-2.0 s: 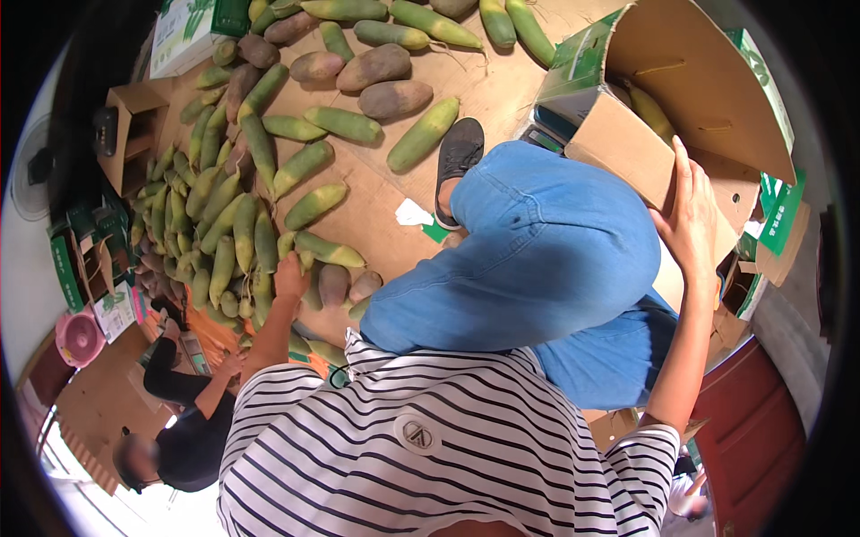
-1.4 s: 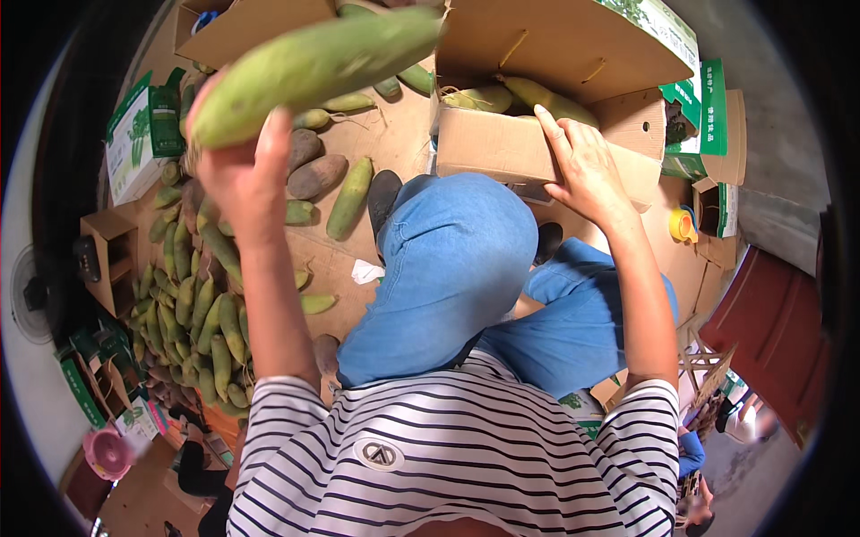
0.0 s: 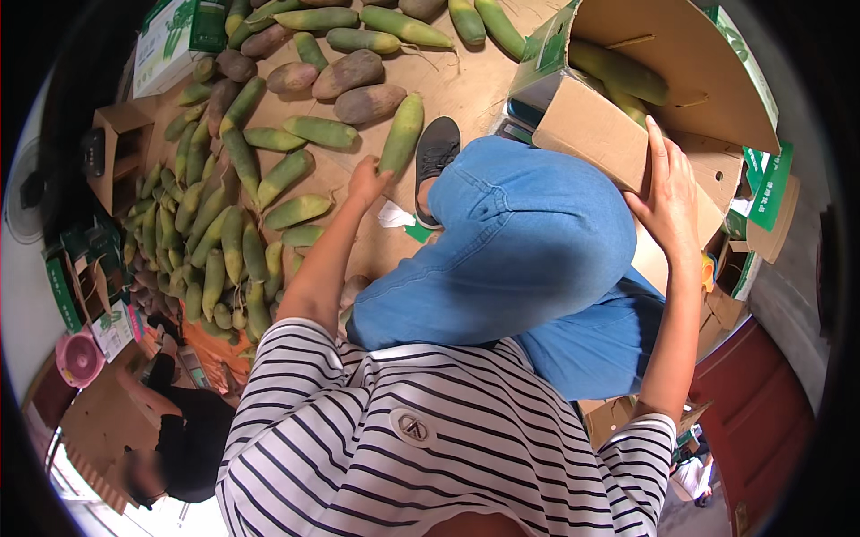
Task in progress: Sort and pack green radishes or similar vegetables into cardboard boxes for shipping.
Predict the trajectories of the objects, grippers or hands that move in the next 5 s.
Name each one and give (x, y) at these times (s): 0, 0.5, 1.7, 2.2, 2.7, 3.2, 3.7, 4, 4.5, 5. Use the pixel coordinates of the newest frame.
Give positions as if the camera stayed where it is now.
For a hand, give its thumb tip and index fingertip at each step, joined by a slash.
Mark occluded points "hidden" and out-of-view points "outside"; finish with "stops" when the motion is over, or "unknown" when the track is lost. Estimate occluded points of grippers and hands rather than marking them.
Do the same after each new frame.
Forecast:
green and white cardboard box: (645, 101) (691, 118) (704, 175) (721, 196) (661, 145) (645, 125) (684, 136) (711, 180) (723, 401) (649, 379)
green radish: (402, 136) (405, 135) hidden (667, 139) (667, 139) (667, 139) hidden hidden hidden hidden
left hand: (394, 175)/(376, 159) (405, 161)/(392, 159) (789, 236)/(810, 192) (719, 113)/(727, 74) (671, 13)/outside outside outside (711, 50)/(697, 25) (728, 326)/(729, 316) (724, 310)/(729, 305)
right hand: (634, 193)/(652, 118) (623, 195)/(648, 123) (616, 180)/(641, 123) (693, 180)/(700, 190) (646, 212)/(645, 210) (660, 193)/(632, 187) (692, 162)/(677, 169) (720, 210)/(707, 213) (690, 388)/(682, 384) (637, 421)/(626, 419)

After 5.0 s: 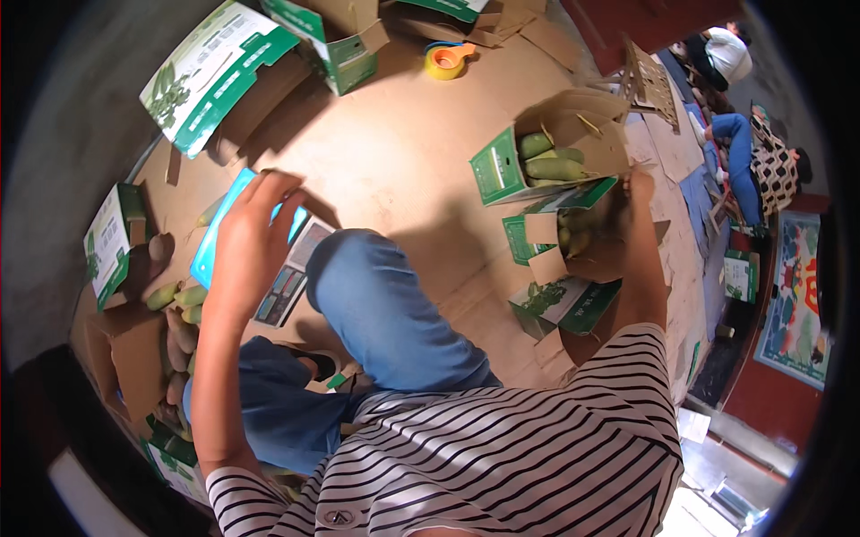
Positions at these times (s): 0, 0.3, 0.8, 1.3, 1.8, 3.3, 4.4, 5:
green and white cardboard box: (551, 150) (503, 157) (374, 260) stops
green and white cardboard box: (329, 38) (329, 38) (329, 38) (313, 17) (378, 71) (183, 255) stops
left hand: (294, 202)/(294, 187) (250, 263)/(242, 252) (276, 281)/(262, 273) (284, 287)/(267, 277) (284, 288)/(267, 277) (289, 291)/(269, 271) (296, 329)/(273, 309) (119, 212)/(101, 205)
right hand: (616, 158)/(611, 173) (566, 87)/(561, 107) (338, 43)/(343, 41) (318, 33)/(326, 25) (451, 81)/(449, 82) (240, 234)/(227, 240) (245, 275)/(188, 274) (246, 285)/(192, 278)

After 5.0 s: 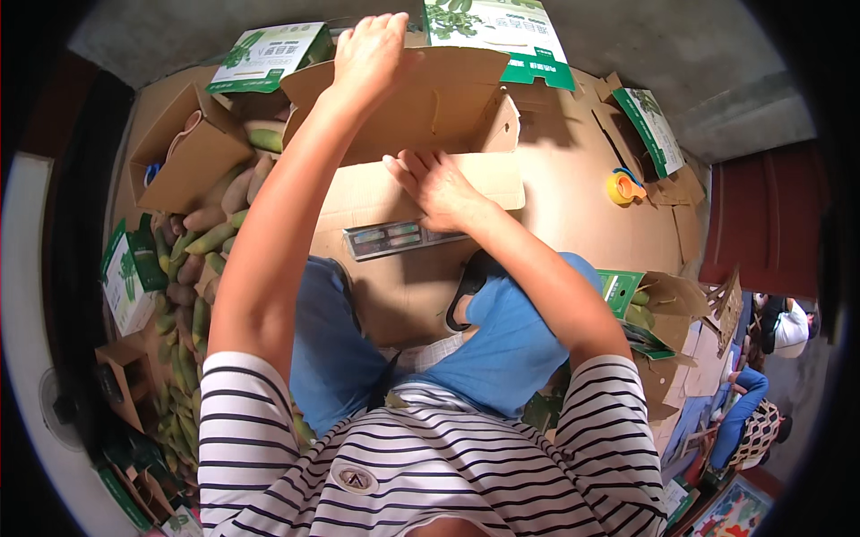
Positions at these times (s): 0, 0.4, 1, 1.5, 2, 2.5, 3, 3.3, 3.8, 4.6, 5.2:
green and white cardboard box: (410, 134) (418, 132) (418, 138) (405, 143) (401, 145) (393, 146) (399, 146) (397, 137) (399, 131) (391, 140) (389, 142)
green radish: (269, 381) (269, 381) (269, 381) (269, 381) (269, 381) (262, 378) (273, 378) (269, 330) (261, 160) hidden hidden
green radish: hidden hidden hidden (277, 387) (277, 387) (277, 387) (277, 387) (277, 387) (277, 387) (277, 387) (294, 393)
left hand: (414, 50)/(406, 27) (415, 52)/(396, 52) (416, 70)/(397, 68) (260, 125)/(256, 115) (310, 382)/(298, 378) (290, 376)/(284, 365) (297, 379)/(289, 370) (286, 340)/(265, 330) (284, 166)/(246, 145) (286, 329)/(281, 324) (321, 394)/(317, 382)
right hand: (421, 210)/(394, 158) (422, 223)/(395, 164) (421, 221)/(395, 161) (428, 218)/(396, 160) (443, 207)/(400, 152) (455, 201)/(409, 147) (450, 209)/(408, 150) (445, 210)/(404, 153) (447, 213)/(404, 159) (446, 205)/(401, 152) (449, 200)/(404, 144)

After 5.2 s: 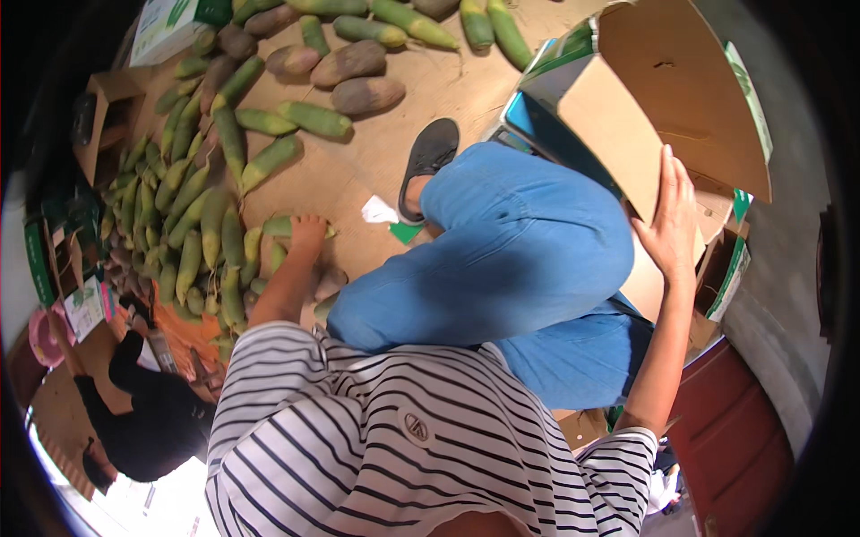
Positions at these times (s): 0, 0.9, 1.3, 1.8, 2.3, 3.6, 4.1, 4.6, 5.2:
green and white cardboard box: (652, 121) (665, 124) (658, 115) (641, 112) (645, 115) (657, 119) (663, 118) (652, 118) (657, 137)
green radish: (283, 281) (283, 281) (283, 281) (283, 281) (280, 275) (337, 160) (672, 111) hidden hidden
purple-brown radish: (327, 282) (327, 282) (327, 282) (327, 282) (327, 282) (363, 208) (353, 215) (347, 221) (341, 206)
left hand: (317, 238)/(320, 222) (601, 19)/outside (545, 53)/(535, 31) (324, 304)/(318, 294) (309, 293)/(286, 291) (340, 168)/(345, 178) (591, 68)/(569, 12) (350, 210)/(323, 198) (350, 201)/(326, 193)

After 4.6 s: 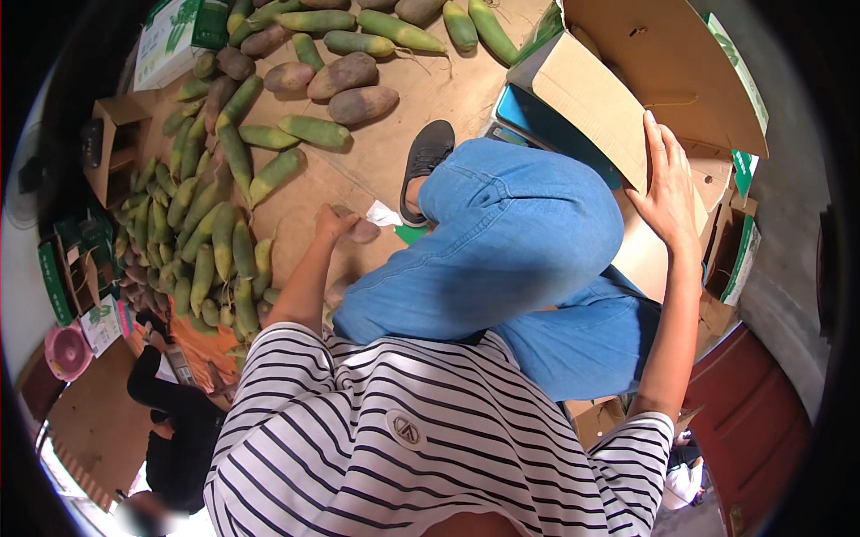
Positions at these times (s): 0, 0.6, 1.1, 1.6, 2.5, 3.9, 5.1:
green and white cardboard box: (638, 94) (646, 112) (643, 115) (644, 121) (622, 90) (631, 88) hidden
purple-brown radish: (355, 227) (349, 212) outside (645, 102) hidden hidden hidden
small purple-brown radish: (339, 291) (339, 291) (339, 291) (339, 291) (339, 291) (297, 190) (304, 187)
green radish: hidden hidden hidden hidden (339, 312) (340, 164) (638, 95)
left hand: (357, 216)/(330, 206) (355, 206)/(332, 200) (426, 4)/outside (576, 47)/(565, 1) (348, 312)/(345, 320) (323, 152)/(328, 163) (342, 159)/(337, 163)
right hand: (636, 184)/(650, 114) (629, 177)/(651, 113) (628, 169)/(645, 107) (625, 172)/(644, 109) (640, 171)/(654, 108) (642, 179)/(656, 109) unknown

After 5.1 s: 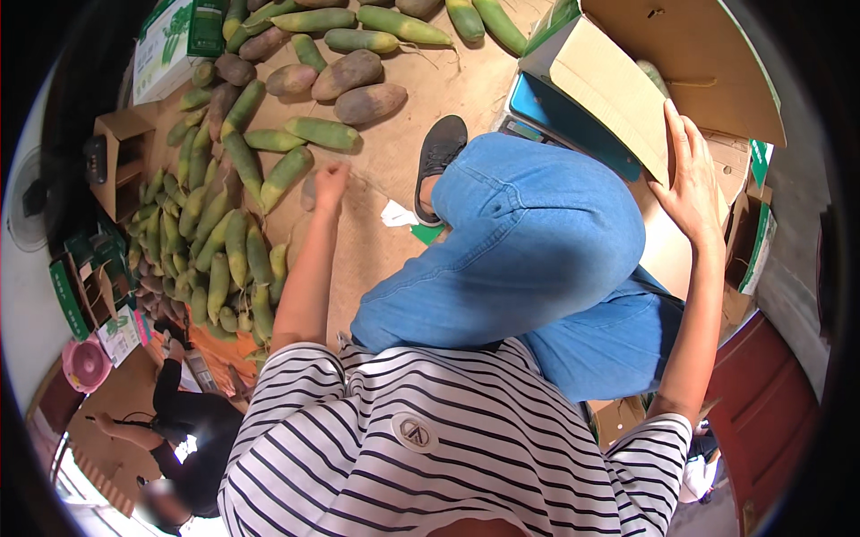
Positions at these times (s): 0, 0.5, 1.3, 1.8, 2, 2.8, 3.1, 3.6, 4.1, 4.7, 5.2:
green and white cardboard box: hidden (667, 86) (670, 89) (672, 106) (669, 100) (656, 78) (633, 74) (628, 69) (628, 62) (627, 65) (634, 70)
green radish: (324, 134) (317, 136) (371, 159) outside (664, 7) hidden hidden hidden hidden hidden hidden
green radish: (258, 254) (258, 254) (258, 254) (258, 254) (258, 254) (258, 254) (258, 254) (260, 249) (279, 222) (350, 111) (357, 158)
left hand: (352, 161)/(347, 164) (336, 129)/(344, 140) (359, 178)/(372, 182) (474, 57)/(477, 12) outside (343, 259)/(331, 250) (271, 279)/(253, 282) (272, 269)/(268, 278) (296, 213)/(305, 221) (287, 243)/(266, 240) (278, 305)/(254, 305)

